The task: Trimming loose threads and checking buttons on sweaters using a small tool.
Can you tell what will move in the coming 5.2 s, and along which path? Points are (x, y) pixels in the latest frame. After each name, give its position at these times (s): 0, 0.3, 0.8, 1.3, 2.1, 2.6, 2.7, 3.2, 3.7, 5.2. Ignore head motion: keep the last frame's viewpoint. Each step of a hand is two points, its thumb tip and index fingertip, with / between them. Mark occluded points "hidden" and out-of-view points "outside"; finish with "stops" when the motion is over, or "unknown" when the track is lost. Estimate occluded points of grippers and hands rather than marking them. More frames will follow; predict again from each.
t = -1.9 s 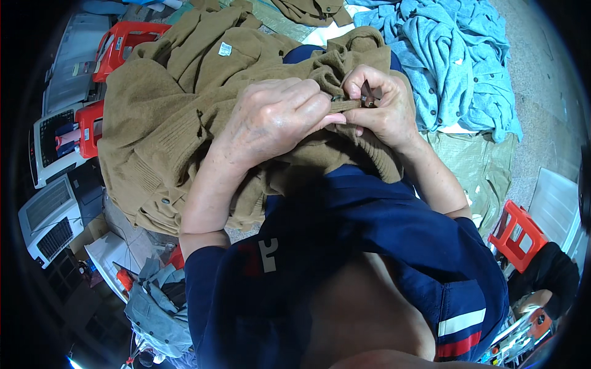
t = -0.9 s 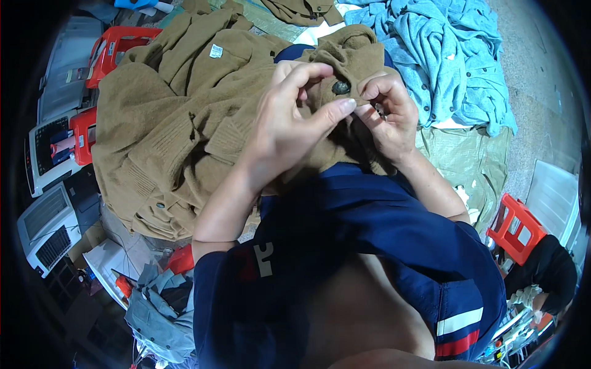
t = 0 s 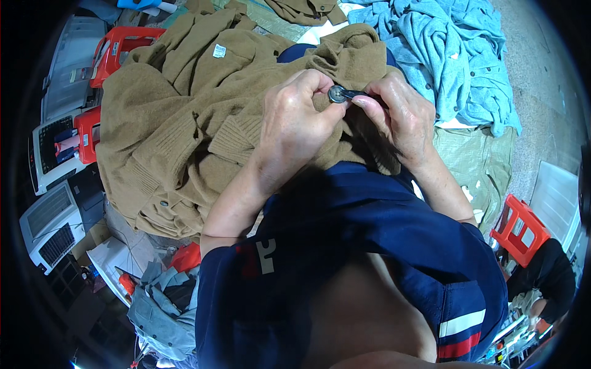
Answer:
small black thread snips: (356, 95) (352, 94) (351, 94) (387, 114) (394, 108) (363, 97) (367, 93) (374, 89) (446, 53) (343, 107)
brown buttoned cardigan: (342, 115) (342, 116) (343, 116) (329, 112) (336, 116) (326, 111) (322, 109) (302, 105) (314, 102) (303, 138)
left hand: (342, 104)/(328, 90) (340, 103)/(328, 89) (337, 102)/(329, 87) (317, 74)/(297, 64) (262, 95)/(265, 92) (259, 85)/(261, 76) (251, 85)/(256, 75) (162, 59)/(184, 42) (227, 54)/(236, 43) (309, 121)/(308, 103)
right hand: (353, 102)/(374, 96) (351, 100)/(371, 95) (350, 99)/(368, 94) (362, 127)/(378, 104) (395, 109)/(387, 100) (357, 102)/(374, 92) (369, 98)/(372, 89) (375, 97)/(376, 84) (419, 62)/(416, 49) (318, 112)/(318, 87)

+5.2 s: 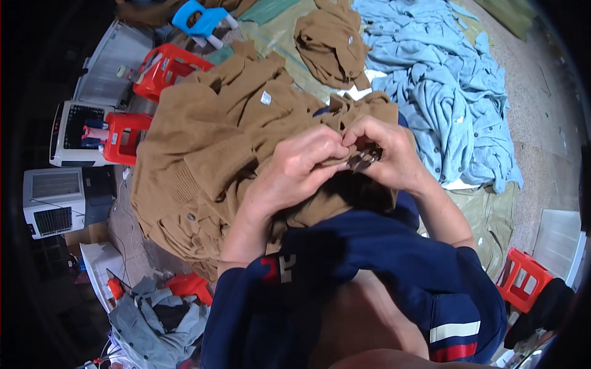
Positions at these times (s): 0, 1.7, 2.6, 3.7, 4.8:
small black thread snips: (366, 159) hidden (236, 198) (200, 209) hidden
brown buttoned cardigan: (337, 175) outside (287, 68) stops
brown buttoned cardigan: (208, 134) (208, 134) (190, 191) (173, 212) (179, 167)
left hand: (340, 166)/(342, 152) (240, 136)/(239, 126) (192, 211)/(193, 216) (205, 214)/(204, 223) (192, 194)/(173, 173)
right hand: (346, 161)/(350, 141) outside (241, 192)/(226, 187) (210, 211)/(197, 199) (333, 44)/(327, 45)

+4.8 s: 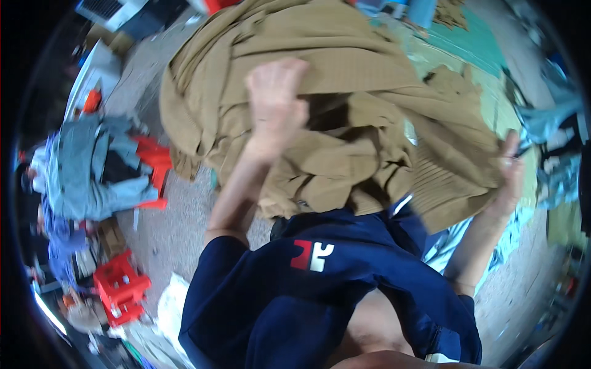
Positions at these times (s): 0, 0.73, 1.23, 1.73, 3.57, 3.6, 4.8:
brown buttoned cardigan: (342, 74) (419, 98) (462, 120) (362, 105) (399, 181) stops

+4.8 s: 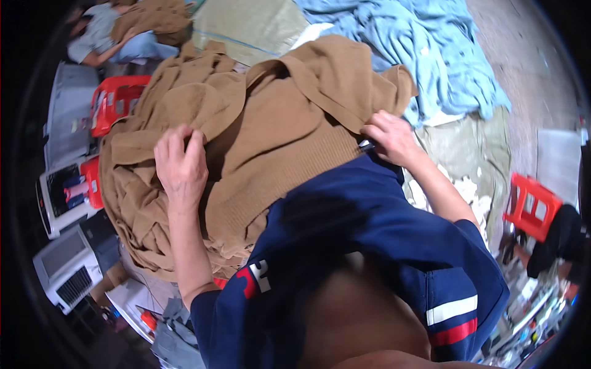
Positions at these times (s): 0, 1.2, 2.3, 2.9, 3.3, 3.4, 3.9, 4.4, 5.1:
small black thread snips: (367, 144) hidden (396, 169) (419, 164) (441, 140) (414, 159) (349, 146) (366, 80) (345, 166)
brown buttoned cardigan: (282, 129) (276, 135) (289, 142) (303, 138) (308, 133) (299, 135) (276, 140) (274, 138) (287, 134)
left hand: (196, 141)/(197, 131) (182, 158)/(176, 153) (221, 184)/(219, 184) (210, 198)/(209, 195) (197, 196)/(195, 197) (242, 171)/(240, 168) (257, 167)/(253, 164) (249, 154)/(246, 151) (310, 111)/(314, 105)
right hand: (376, 143)/(370, 133) (364, 83)/(361, 71) (399, 173)/(391, 164) (419, 160)/(416, 148) (432, 143)/(433, 131) (415, 156)/(406, 147) (347, 139)/(331, 134) (353, 98)/(342, 86) (333, 140)/(320, 129)

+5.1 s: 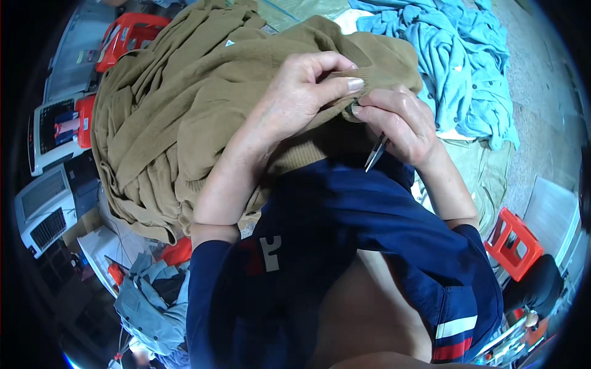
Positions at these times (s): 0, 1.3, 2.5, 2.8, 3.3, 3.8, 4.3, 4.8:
small black thread snips: (377, 152) (377, 90) (385, 154) (446, 102) (372, 144) (363, 107) (369, 112) (385, 112)
brown buttoned cardigan: (319, 101) (327, 104) (331, 109) (323, 102) (320, 101) (323, 101) (334, 101) (317, 107)
left hand: (356, 84)/(359, 80) (341, 97)/(325, 93) (349, 97)/(338, 88) (276, 100)/(270, 88) (341, 76)/(345, 69) (337, 108)/(332, 82) (333, 101)/(319, 97) (252, 111)/(237, 106)
right hand: (370, 121)/(364, 107) (354, 91)/(357, 82) (369, 115)/(371, 102) (429, 84)/(430, 71) (358, 109)/(356, 98) (343, 97)/(344, 80) (346, 98)/(358, 91) (384, 117)/(379, 103)

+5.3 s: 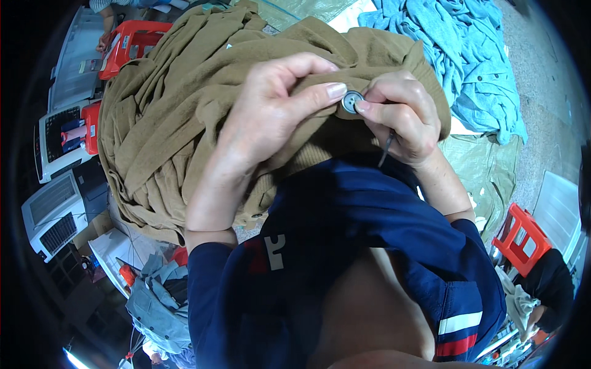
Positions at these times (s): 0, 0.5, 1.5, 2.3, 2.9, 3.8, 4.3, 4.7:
small black thread snips: (387, 148) (347, 121) (371, 99) (401, 160) (358, 115) hidden hidden hidden
brown buttoned cardigan: (328, 111) (315, 101) (312, 102) (328, 106) (319, 88) (335, 72) outside hidden
left hand: (344, 87)/(344, 77) (333, 111)/(320, 87) (288, 93)/(292, 92) (320, 110)/(312, 97) (333, 108)/(325, 88) (289, 106)/(285, 99) (192, 96)/(190, 92) (202, 115)/(202, 112)
right hand: (359, 106)/(364, 104) (325, 102)/(328, 83) (365, 90)/(358, 79) (365, 114)/(377, 115) (324, 102)/(330, 76) (322, 122)/(315, 108) unknown

